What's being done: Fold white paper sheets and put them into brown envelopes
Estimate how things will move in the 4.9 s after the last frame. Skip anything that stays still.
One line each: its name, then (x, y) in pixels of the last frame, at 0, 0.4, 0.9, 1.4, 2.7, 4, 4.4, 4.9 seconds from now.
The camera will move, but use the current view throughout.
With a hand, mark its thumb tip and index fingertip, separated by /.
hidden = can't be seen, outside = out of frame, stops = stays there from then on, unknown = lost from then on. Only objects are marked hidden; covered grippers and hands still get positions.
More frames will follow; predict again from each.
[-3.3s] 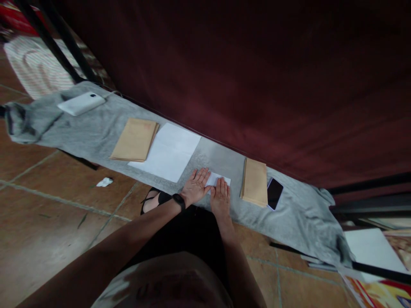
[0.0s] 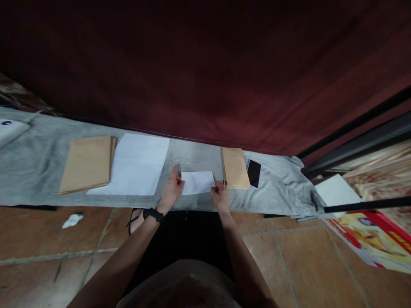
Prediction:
left hand: (183, 182)/(177, 166) (183, 182)/(185, 169) (198, 191)/(194, 177) (194, 192)/(189, 178) (190, 193)/(186, 180) (194, 189)/(192, 175) (192, 189)/(191, 177) (183, 193)/(185, 181)
right hand: (213, 189)/(213, 183) (214, 192)/(214, 185) (213, 192)/(214, 183) (213, 192)/(213, 184) (196, 187)/(198, 176) (200, 187)/(203, 175) (197, 186)/(197, 176) (193, 187)/(197, 175)

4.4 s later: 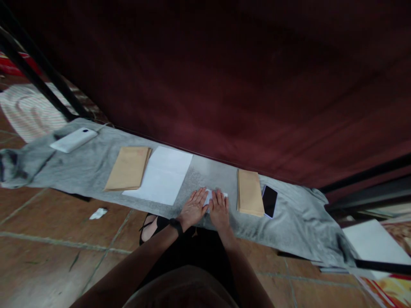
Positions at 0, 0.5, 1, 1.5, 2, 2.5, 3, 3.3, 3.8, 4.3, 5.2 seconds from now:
left hand: (207, 206)/(208, 194) (199, 208)/(202, 196) (199, 208)/(203, 196) (200, 207)/(204, 196) (209, 209)/(212, 198) (212, 213)/(212, 198) (211, 212)/(211, 196) (205, 210)/(204, 195) stops
right hand: (212, 203)/(213, 193) (208, 204)/(213, 193) (210, 203)/(212, 193) (209, 207)/(213, 195) (213, 208)/(218, 197) (216, 203)/(217, 193) (217, 205)/(222, 194) (218, 205)/(223, 194) (218, 204)/(223, 193) (217, 200)/(220, 190) (216, 202)/(216, 191)

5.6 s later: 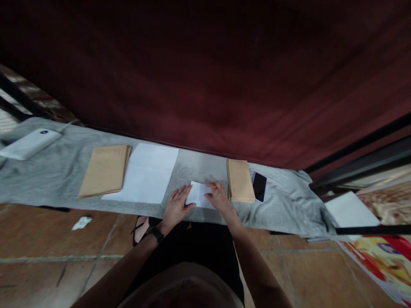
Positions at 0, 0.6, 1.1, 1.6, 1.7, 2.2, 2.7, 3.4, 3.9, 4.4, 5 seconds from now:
left hand: (194, 204)/(192, 187) (191, 199)/(192, 185) (195, 194)/(192, 198) (190, 186)/(186, 194) (186, 183)/(183, 191) (182, 190)/(175, 192) (181, 197)/(174, 199) (205, 193)/(202, 182) (193, 194)/(187, 181) (190, 193)/(188, 181) (187, 196)/(182, 184)
right hand: (208, 195)/(206, 186) (207, 196)/(208, 187) (209, 194)/(207, 193) (211, 191)/(208, 193) (214, 191)/(210, 192) (225, 205)/(216, 203) (196, 200)/(200, 189) (201, 203)/(201, 190) (211, 199)/(216, 189) (197, 189)/(202, 180) (211, 196)/(218, 186)

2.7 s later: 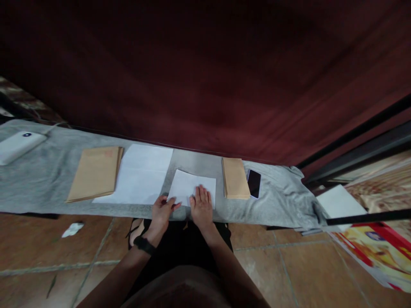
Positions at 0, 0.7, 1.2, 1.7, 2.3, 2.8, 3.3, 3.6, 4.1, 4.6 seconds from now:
left hand: (176, 197)/(169, 199) (200, 192)/(197, 181) (189, 193)/(182, 181) (186, 193)/(183, 180) (182, 196)/(177, 184) (195, 211)/(192, 196) (185, 212)/(184, 197) (190, 203)/(188, 190) (190, 190)/(188, 178) (188, 190)/(185, 179)
right hand: (191, 199)/(195, 188) (197, 202)/(197, 188) (206, 197)/(211, 187) (192, 189)/(197, 179) (207, 194)/(213, 184) (206, 194)/(213, 184) (200, 207)/(204, 194) (204, 208)/(209, 195) (204, 202)/(207, 192) (197, 190)/(203, 180)

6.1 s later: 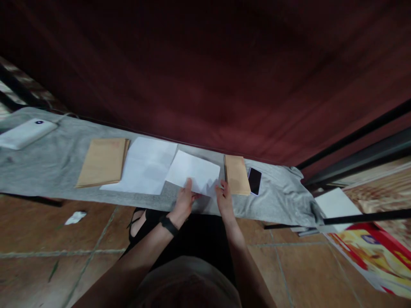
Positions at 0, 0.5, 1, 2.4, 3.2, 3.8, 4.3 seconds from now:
folded white paper sheet: (193, 173) (193, 183) stops
left hand: (190, 180)/(196, 181) (199, 194)/(201, 196) (195, 188)/(197, 177) (187, 193)/(184, 180) (186, 199)/(185, 186) (187, 184)/(184, 173) (182, 183)/(179, 177)
right hand: (218, 187)/(219, 181) (210, 194)/(211, 185) (200, 187)/(201, 178) (208, 198)/(214, 186) (205, 201)/(210, 191) (203, 185)/(210, 176) (206, 185)/(212, 177)

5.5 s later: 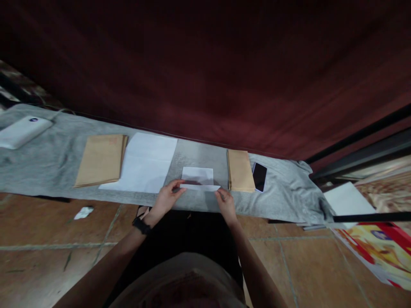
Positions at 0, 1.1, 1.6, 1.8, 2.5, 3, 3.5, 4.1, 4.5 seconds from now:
left hand: (186, 189)/(186, 185) (188, 181)/(188, 181) (188, 180)/(186, 170) (188, 180)/(187, 171) (203, 194)/(199, 179) (198, 192)/(197, 178) (196, 186)/(197, 176) (192, 182)/(190, 171) (189, 184)/(186, 171)
right hand: (216, 192)/(213, 193) (216, 184)/(214, 187) (208, 184)/(208, 176) (198, 188)/(199, 178) (203, 191)/(203, 179) (205, 186)/(208, 176) (199, 184)/(200, 174) (206, 184)/(211, 174) (208, 185)/(214, 175)

